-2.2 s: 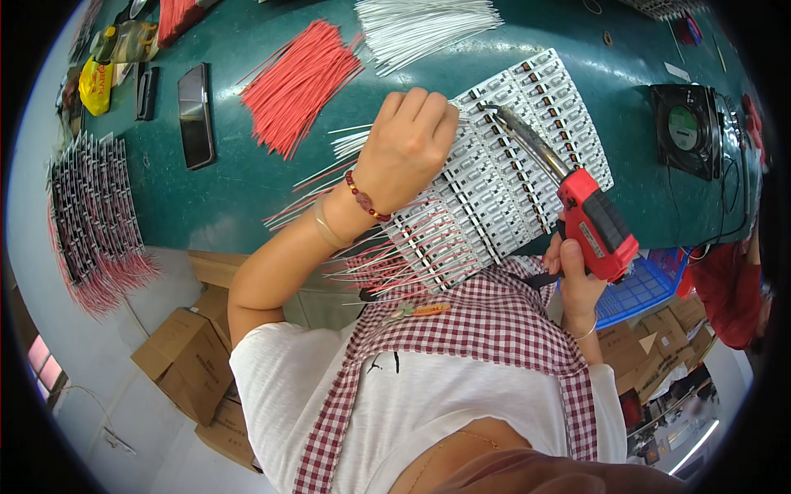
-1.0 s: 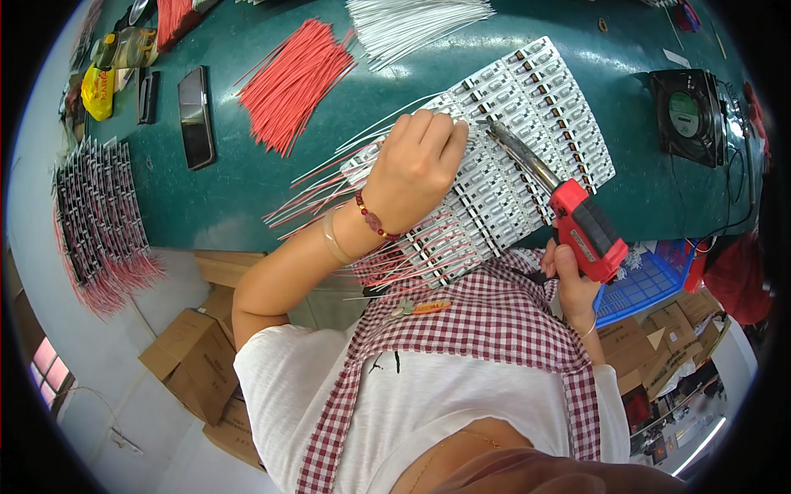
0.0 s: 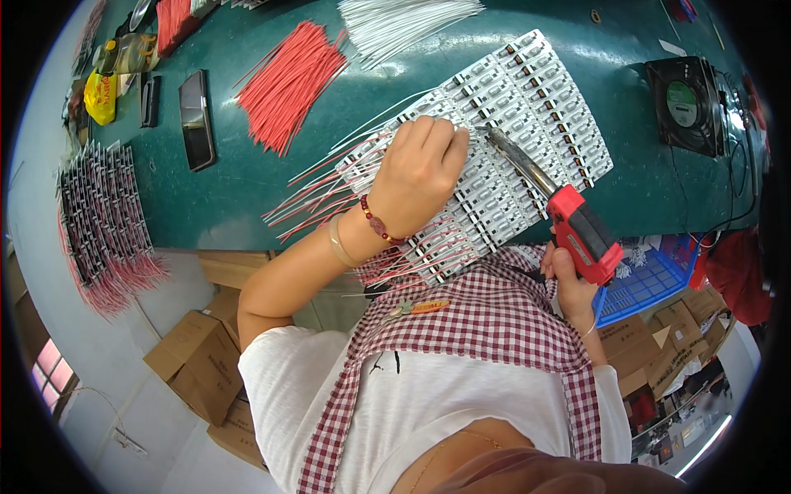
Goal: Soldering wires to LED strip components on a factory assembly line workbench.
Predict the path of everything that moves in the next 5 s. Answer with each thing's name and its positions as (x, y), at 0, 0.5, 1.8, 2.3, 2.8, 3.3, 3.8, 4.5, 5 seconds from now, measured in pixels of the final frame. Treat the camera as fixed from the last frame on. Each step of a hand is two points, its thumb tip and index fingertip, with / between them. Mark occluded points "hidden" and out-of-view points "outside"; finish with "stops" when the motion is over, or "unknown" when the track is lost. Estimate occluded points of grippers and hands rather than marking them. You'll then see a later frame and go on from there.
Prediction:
red soldering gun: (570, 215) (574, 220) (569, 238) (575, 241) (568, 237) (587, 212) (607, 220) (568, 240) (570, 246)
left hand: (450, 158)/(465, 133) (448, 156)/(463, 133) (458, 176)/(478, 154) (458, 173)/(476, 153) (457, 175)/(470, 153) (457, 171)/(466, 156) (461, 184)/(473, 170) (464, 176)/(476, 166) (465, 176)/(481, 165)
right hand: (552, 250)/(552, 226) (551, 255)/(556, 224) (546, 270)/(547, 256) (547, 272)/(549, 260) (540, 273)/(546, 257) (567, 241)/(567, 235) (595, 250)/(587, 221) (556, 274)/(552, 248) (550, 276)/(551, 260)

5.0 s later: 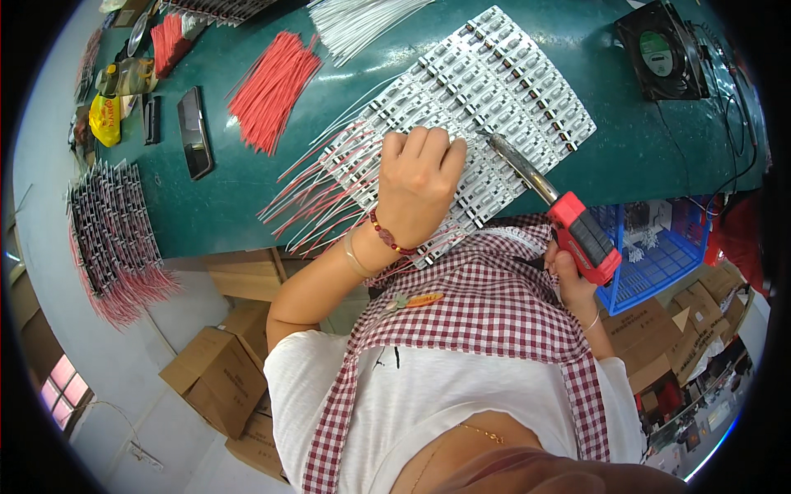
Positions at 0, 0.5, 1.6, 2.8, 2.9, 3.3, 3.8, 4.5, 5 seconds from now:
red soldering gun: (570, 220) (559, 219) (567, 233) (570, 242) (566, 242) (577, 243) (571, 250) (577, 259) (569, 251)
left hand: (449, 156)/(463, 143) (448, 157)/(460, 145) (456, 172)/(466, 153) (461, 176)/(476, 161) (462, 175)/(476, 161) (464, 174)/(474, 159) (469, 185)/(483, 172) (478, 177)/(482, 175) unknown
right hand: (552, 253)/(552, 237) (540, 251)/(542, 237) (543, 261)/(544, 248) (547, 269)/(549, 257) (545, 269)/(547, 257) (554, 272)/(553, 259) (550, 275)/(552, 264) (558, 284)/(555, 272) (548, 278)/(548, 266)

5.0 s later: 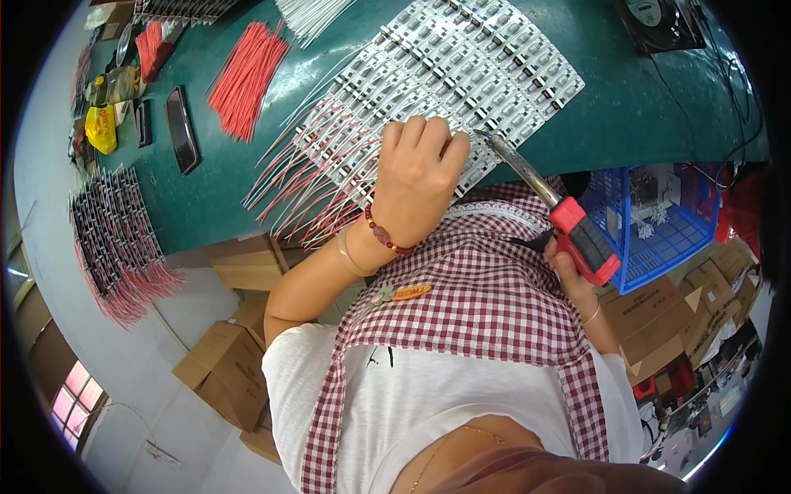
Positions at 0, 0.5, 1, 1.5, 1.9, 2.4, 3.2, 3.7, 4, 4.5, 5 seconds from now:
red soldering gun: (570, 225) (581, 229) (577, 238) (580, 239) (582, 240) (595, 230) (620, 198) (632, 203) (621, 200) (611, 190) (610, 179)
right hand: (548, 254)/(548, 241) (555, 259)/(552, 247) (554, 264)/(553, 252) (553, 264)/(553, 253) (554, 264)/(555, 252) (572, 261)/(565, 229) (605, 235)/(595, 195) (616, 233)/(603, 194) (605, 235)/(595, 193) (595, 226)/(587, 189) (594, 207)/(589, 178)

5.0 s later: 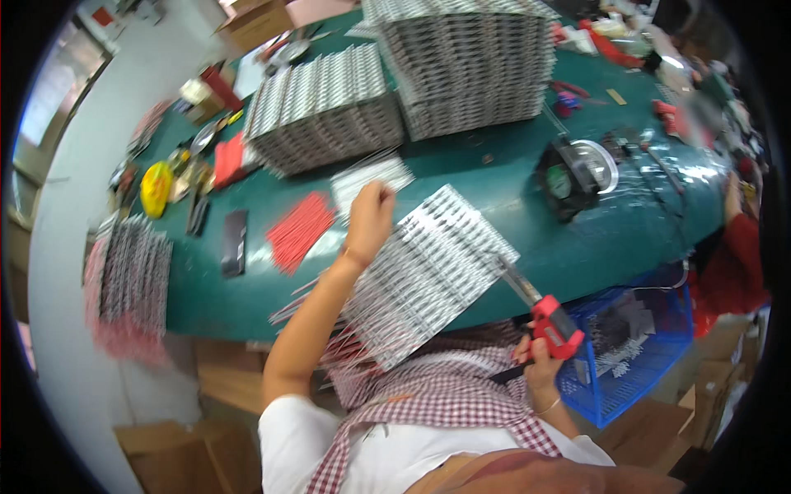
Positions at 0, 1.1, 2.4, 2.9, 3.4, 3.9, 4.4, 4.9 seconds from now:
red soldering gun: (548, 316) (526, 293) (534, 372) (533, 373) (539, 372) (545, 335) (559, 306) (560, 298)
single white wire: (395, 193) (488, 339) (452, 309) (453, 308) hidden hidden hidden hidden
left hand: (388, 201)/(389, 198) (475, 344)/(477, 340) (443, 315)/(443, 314) (443, 316)/(443, 314) (443, 316)/(443, 315) (408, 309)/(410, 302) (320, 222)/(312, 206) (318, 221)/(314, 221)
right hand: (536, 338)/(532, 321) (492, 329)/(502, 303) (513, 393)/(516, 386) (511, 395)/(515, 386) (517, 392)/(520, 387) (534, 360)/(526, 340) (550, 332)/(540, 314) (551, 324)/(539, 306)

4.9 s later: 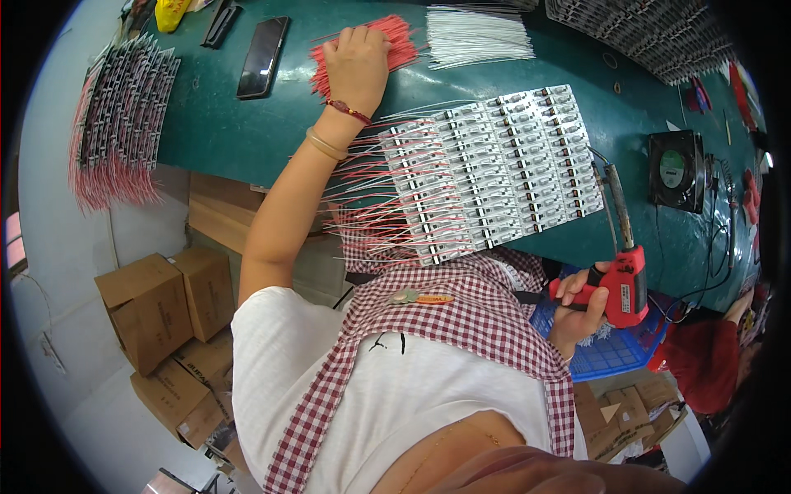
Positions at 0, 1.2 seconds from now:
red soldering gun: (624, 269) (623, 242)
small bunch of red wires: (386, 44) (388, 71)
left hand: (387, 46)/(381, 45) (373, 66)/(381, 48)
right hand: (606, 289)/(601, 261) (607, 264)/(599, 237)

